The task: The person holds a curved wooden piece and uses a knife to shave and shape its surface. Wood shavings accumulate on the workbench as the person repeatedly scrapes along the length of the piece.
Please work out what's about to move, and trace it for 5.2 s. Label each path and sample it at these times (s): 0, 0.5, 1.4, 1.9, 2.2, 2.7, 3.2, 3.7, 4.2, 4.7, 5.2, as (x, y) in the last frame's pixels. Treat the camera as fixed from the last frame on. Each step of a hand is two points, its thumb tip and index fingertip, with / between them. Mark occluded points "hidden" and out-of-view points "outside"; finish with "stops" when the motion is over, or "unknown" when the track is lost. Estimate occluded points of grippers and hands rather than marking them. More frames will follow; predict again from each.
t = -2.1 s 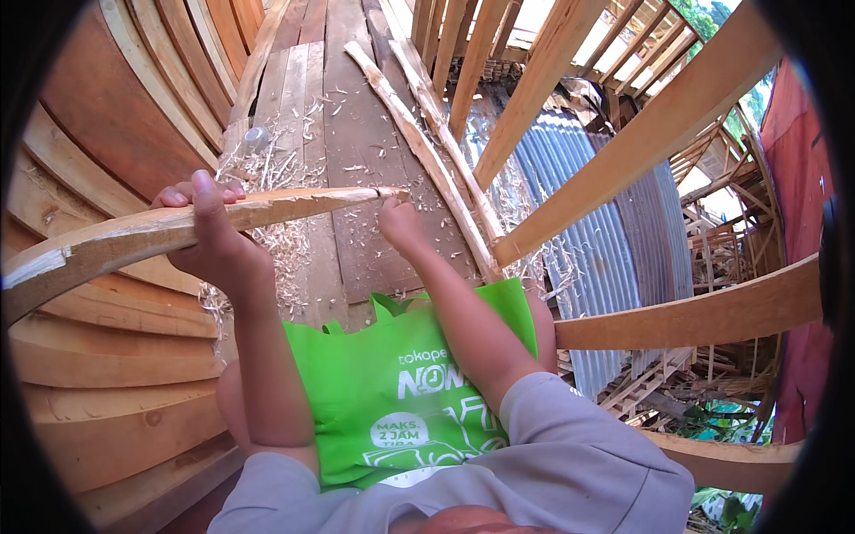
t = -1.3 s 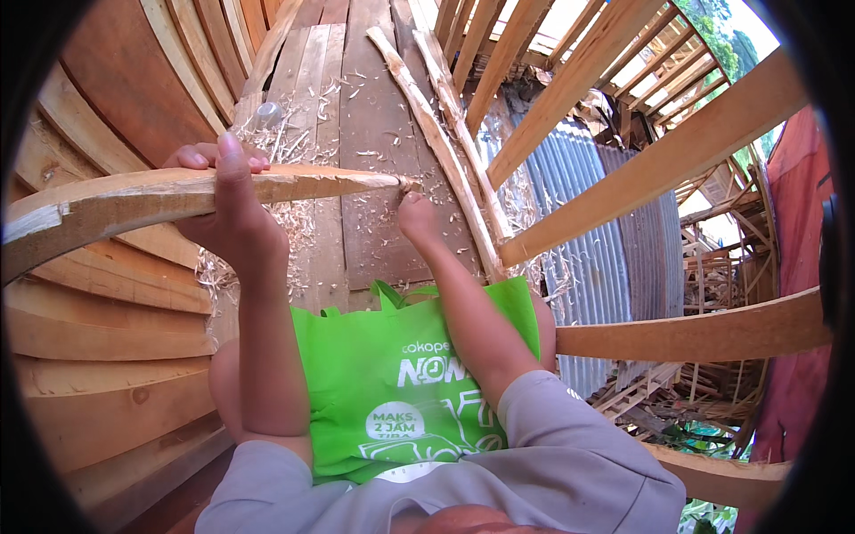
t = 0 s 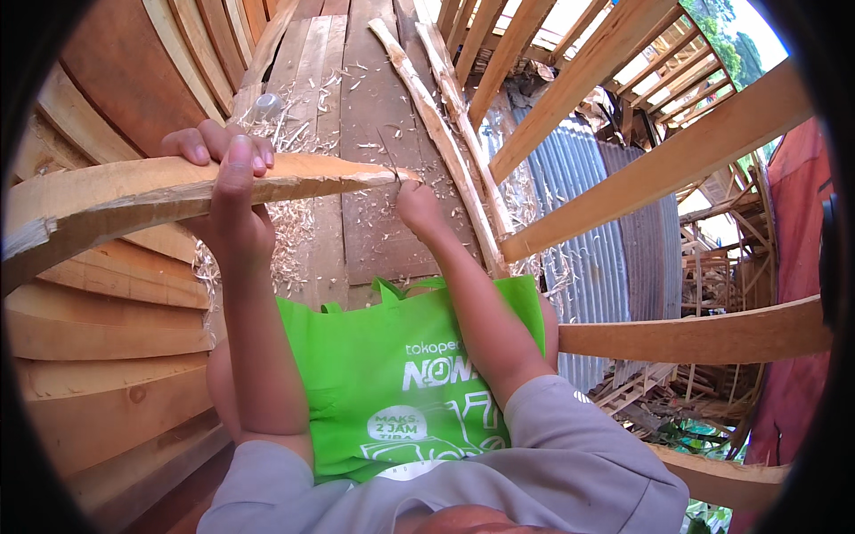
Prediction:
long tapered wooden piece: (180, 188) (170, 193) (172, 191) (168, 189) (169, 191) (171, 194) (173, 188) (172, 187) (175, 178) (162, 178) (163, 179)
thin-bladed knife: (394, 170) (392, 176) (371, 164) (383, 173) (363, 174) (370, 174) (379, 178) (397, 171) (399, 174) (401, 171) (396, 180)
right hand: (404, 179)/(402, 199) (402, 179)/(400, 197) (390, 174)/(385, 195) (400, 175)/(399, 196) (386, 174)/(385, 197) (394, 177)/(391, 197) (394, 175)/(391, 199) (404, 181)/(397, 202) (409, 177)/(401, 203) (413, 178)/(413, 202) (396, 194)/(401, 218)

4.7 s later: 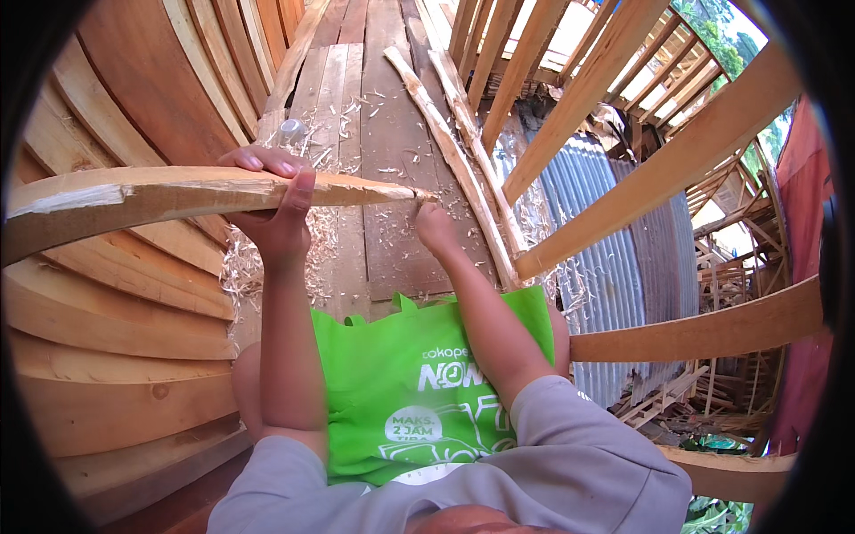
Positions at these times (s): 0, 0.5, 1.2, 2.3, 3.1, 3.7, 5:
long tapered wooden piece: (207, 191) (204, 193) (233, 217) (254, 206) (250, 207) (242, 204) (238, 205)
thin-bladed knife: (415, 195) (412, 203) (429, 208) (421, 201) (404, 191) (418, 203) (408, 200)
left hand: (306, 167)/(264, 164) (322, 166)/(285, 171) (340, 193)/(303, 189) (325, 173)/(294, 176) stops
right hand: (427, 201)/(428, 224) (412, 216)/(417, 238) (428, 220)/(429, 236) (418, 207)/(417, 228) (412, 211)/(413, 229) (418, 208)/(418, 232) (412, 207)/(408, 227)

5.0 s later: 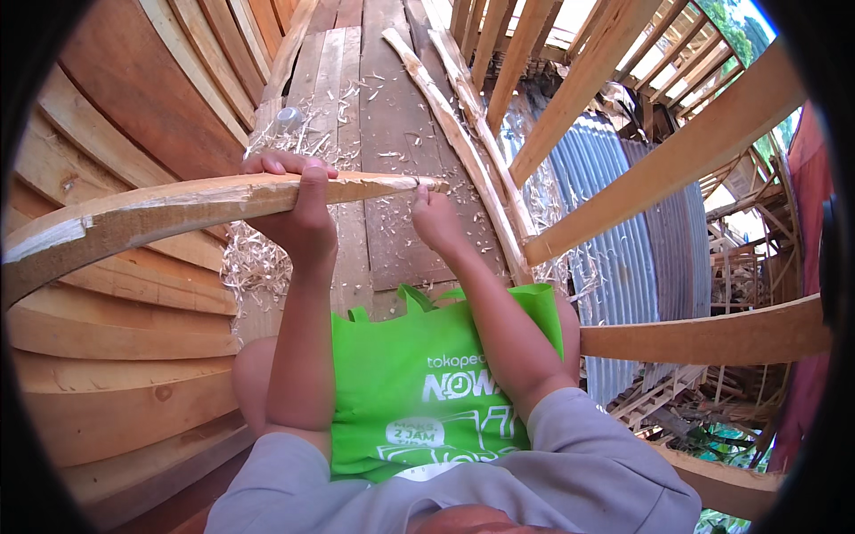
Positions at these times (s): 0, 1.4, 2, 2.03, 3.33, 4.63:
long tapered wooden piece: (224, 199) (229, 195) (195, 210) (191, 213) (181, 212) (199, 202)
left hand: (315, 161)/(280, 165) (331, 172)/(288, 163) (331, 174)/(289, 168) (329, 176)/(288, 170) (332, 176)/(293, 171) (325, 165)/(284, 168)

